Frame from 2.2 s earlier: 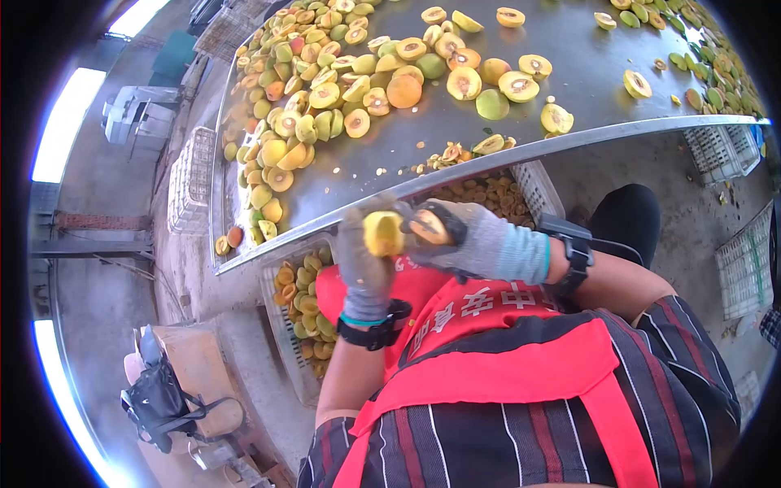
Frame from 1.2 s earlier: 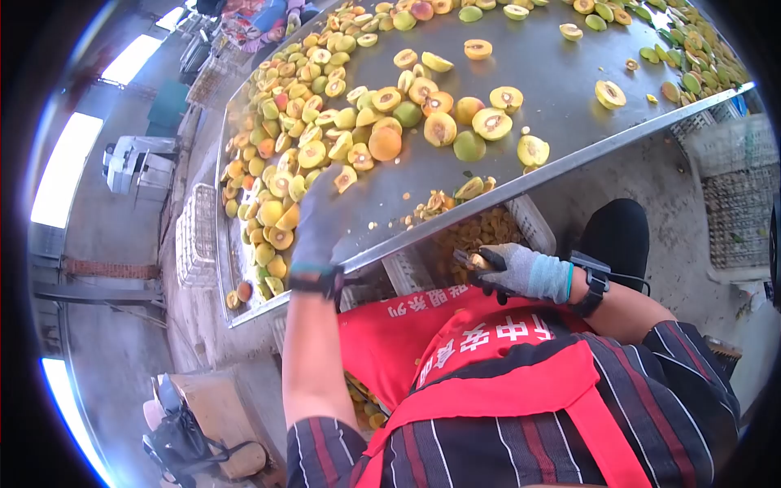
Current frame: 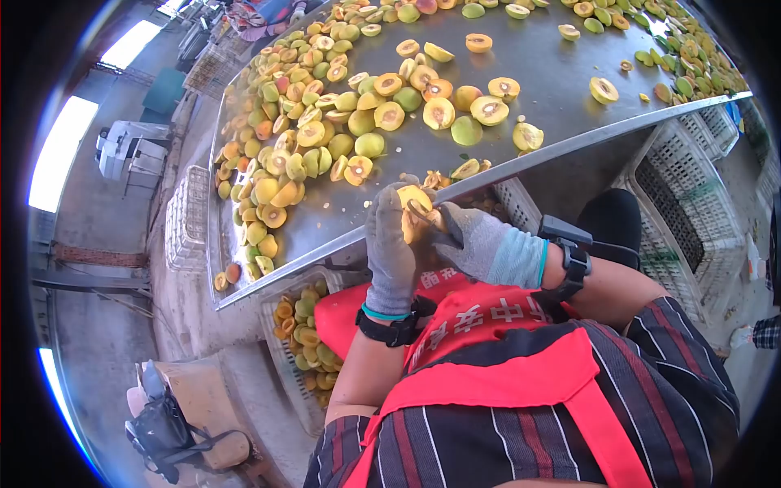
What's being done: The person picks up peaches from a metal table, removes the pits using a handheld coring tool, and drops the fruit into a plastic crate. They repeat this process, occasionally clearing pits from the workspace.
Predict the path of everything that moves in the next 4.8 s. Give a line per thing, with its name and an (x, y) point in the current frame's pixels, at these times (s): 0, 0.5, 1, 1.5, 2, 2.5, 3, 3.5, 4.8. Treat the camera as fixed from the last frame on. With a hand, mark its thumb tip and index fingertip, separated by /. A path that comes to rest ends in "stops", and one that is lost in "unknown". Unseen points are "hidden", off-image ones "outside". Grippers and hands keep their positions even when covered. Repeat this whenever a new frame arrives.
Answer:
wooden-handled coring tool: (434, 220) (472, 267) (511, 232) (496, 256) (455, 215) (437, 237) (437, 253) (443, 266) (484, 233)
orange peach half: (414, 210) (435, 228) (290, 290) hidden hidden hidden hidden hidden hidden
yellow-orange peach half: (358, 170) (358, 170) (358, 170) (371, 170) (407, 226) (398, 241) (415, 247) (428, 239) hidden
small yellow peach half: (339, 168) (339, 168) (339, 168) (339, 168) (339, 168) (339, 168) (339, 168) (339, 168) (366, 173)
left hand: (382, 194)/(410, 182) (429, 213)/(451, 211) (288, 283)/(290, 271) (377, 184)/(371, 162) (416, 230)/(422, 185) (374, 231)/(399, 205) (395, 223)/(412, 224) (411, 212)/(428, 216) (370, 182)/(361, 159)
right hand: (427, 247)/(432, 223) (446, 279)/(451, 288) (500, 213)/(495, 247) (478, 251)/(479, 268) (427, 227)/(427, 212) (436, 262)/(438, 230) (440, 273)/(442, 249) (437, 296)/(443, 296) (470, 251)/(484, 248)

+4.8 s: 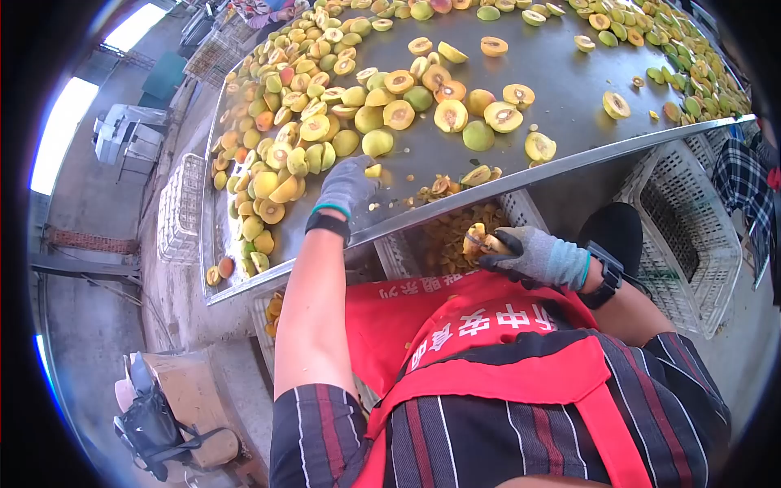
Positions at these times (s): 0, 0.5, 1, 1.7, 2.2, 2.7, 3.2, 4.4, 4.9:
wooden-handled coring tool: (495, 244) (459, 270) (453, 264) (448, 273) (485, 280) (496, 259) (490, 190) (522, 187) (459, 183)
small yellow peach half: (372, 172) (398, 263) (392, 276) (433, 265) (452, 255) (391, 258) hidden hidden hidden
left hand: (376, 182)/(367, 158) (422, 255)/(416, 228) (373, 253)/(408, 231) (415, 236)/(444, 235) (440, 224)/(460, 222) (377, 222)/(408, 212) (305, 293)/(295, 285) (293, 331)/(275, 325) (320, 376)/(308, 370)
right hand: (482, 262)/(494, 259) (445, 250)/(438, 262) (441, 276)/(454, 279) (442, 298)/(444, 277) (458, 268)/(458, 290) (474, 256)/(484, 263) (479, 184)/(475, 164) (504, 173)/(498, 155) (451, 200)/(460, 178)

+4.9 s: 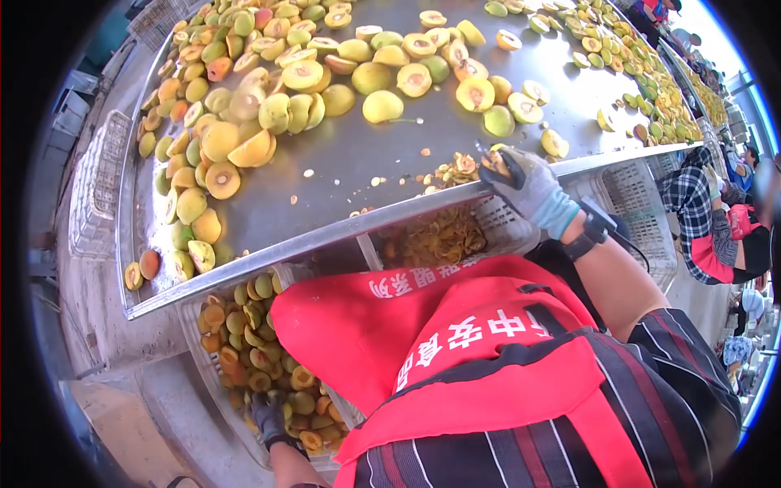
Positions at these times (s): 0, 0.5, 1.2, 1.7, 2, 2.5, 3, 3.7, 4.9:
wooden-handled coring tool: (498, 165) (527, 180) (582, 214) (542, 226) (547, 233) (531, 241) (532, 257) (541, 270) (588, 278)
large yellow peach half: (525, 107) (523, 104) (517, 185) (484, 229) (495, 228) (487, 226) (510, 227) (506, 243) (511, 216)
left hand: (278, 399)/(262, 393) (248, 379)/(234, 369) (525, 165)/(546, 168) (492, 213)/(501, 181) (514, 218)/(515, 180) (511, 212)/(513, 188) (555, 222)/(544, 206) (553, 235)/(545, 224) (553, 201)/(537, 179)
right hand: (490, 181)/(497, 160) (536, 111)/(531, 101) (582, 229)/(582, 187) (549, 250)/(529, 231) (548, 258)/(530, 247) (534, 263)/(522, 250) (534, 285)/(521, 288) (539, 294)/(536, 297) (576, 257)/(575, 283)

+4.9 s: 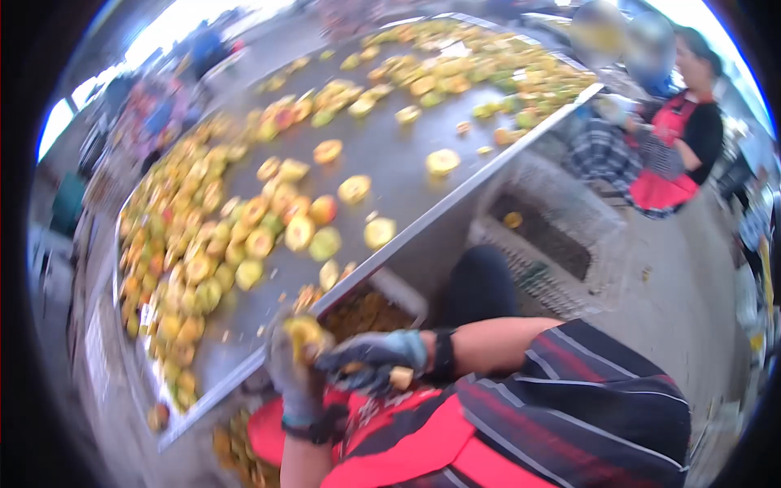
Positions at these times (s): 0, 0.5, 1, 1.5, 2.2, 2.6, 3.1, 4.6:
wooden-handled coring tool: (360, 368) (367, 339) (368, 340) (331, 350) (313, 356) (318, 365) (317, 367) (377, 168)
large yellow peach half: (305, 338) (249, 386) hidden hidden hidden hidden hidden hidden
pale green peach half: (249, 273) (249, 273) (252, 268) (259, 329) (288, 343) (304, 350) (300, 343) hidden
left hand: (290, 331)/(301, 309) (222, 382)/(242, 369) (258, 270)/(238, 252) (237, 331)/(246, 305) (267, 350)/(270, 330) (284, 340)/(294, 330) (285, 335)/(292, 326) (149, 341)/(144, 347)
right hand: (327, 360)/(343, 376) (364, 357)/(384, 347) (368, 359)/(379, 339) (322, 357)/(327, 363) (306, 376)/(312, 372) (315, 387)/(316, 382) (311, 388)/(323, 387) (356, 156)/(359, 155)

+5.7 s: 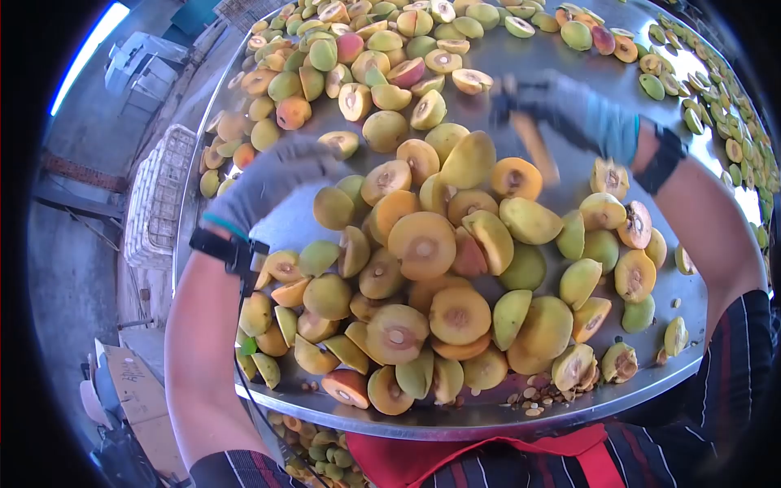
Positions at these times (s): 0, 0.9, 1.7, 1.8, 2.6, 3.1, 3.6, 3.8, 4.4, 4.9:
wooden-handled coring tool: (527, 132) (474, 111) (488, 177) (465, 184) outside (542, 449) outside outside outside outside
pile of peach halves: (433, 268) (431, 273) (460, 303) (459, 305) (524, 370) stops
round yellow peach half: hidden hidden (413, 212) (431, 221) outside outside outside outside outside outside
left hand: (329, 171)/(341, 153) (348, 191)/(383, 169) (414, 235)/(425, 187) (420, 243)/(430, 194) outside (486, 453)/(483, 444) outside outside/(578, 479) outside outside/(584, 482)
right hand: (503, 101)/(488, 103) (449, 99)/(426, 98) (451, 189)/(432, 180) (457, 213)/(443, 193) outside (536, 462)/(537, 449) outside outside/(588, 485) outside outside

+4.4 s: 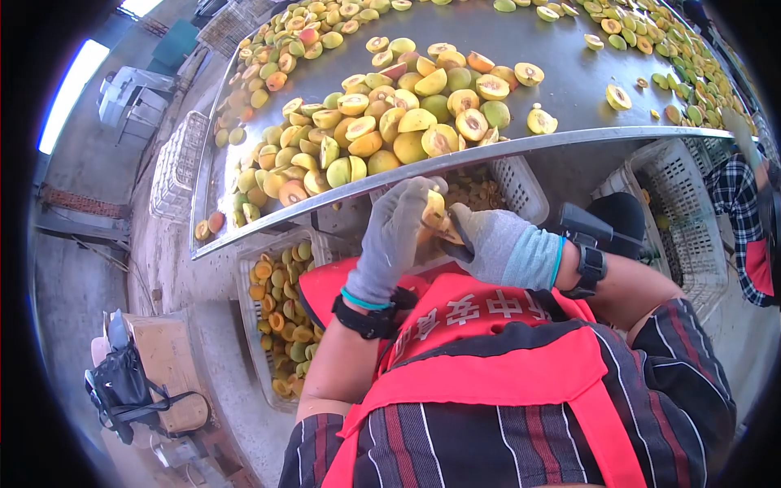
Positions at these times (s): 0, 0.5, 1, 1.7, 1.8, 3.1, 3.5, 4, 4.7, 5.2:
wooden-handled coring tool: (449, 229) (458, 238) (483, 220) (494, 209) (496, 207) (439, 193) (429, 218) (442, 232) (501, 214) (484, 240)
round yellow peach half: (432, 213) (443, 213) (431, 183) hidden hidden hidden hidden hidden hidden hidden
yellow-green peach half: (339, 173) (339, 173) (339, 173) (342, 166) (336, 158) (402, 189) (419, 192) (430, 195) hidden hidden
left hand: (415, 184)/(438, 184) (444, 186)/(460, 197) (405, 155)/(440, 161) (354, 174)/(333, 159) (345, 161)/(329, 150) (389, 166)/(397, 150) (409, 168)/(425, 161) (418, 169)/(442, 167) (277, 225)/(268, 214) (441, 146)/(422, 123)
right hand: (450, 249)/(456, 225) (452, 264)/(455, 259) (471, 213)/(469, 228) (475, 205)/(473, 215) (476, 204)/(474, 213) (434, 217)/(443, 189) (427, 241)/(428, 223) (425, 250)/(436, 266) (481, 217)/(489, 218) (487, 249)/(494, 246)

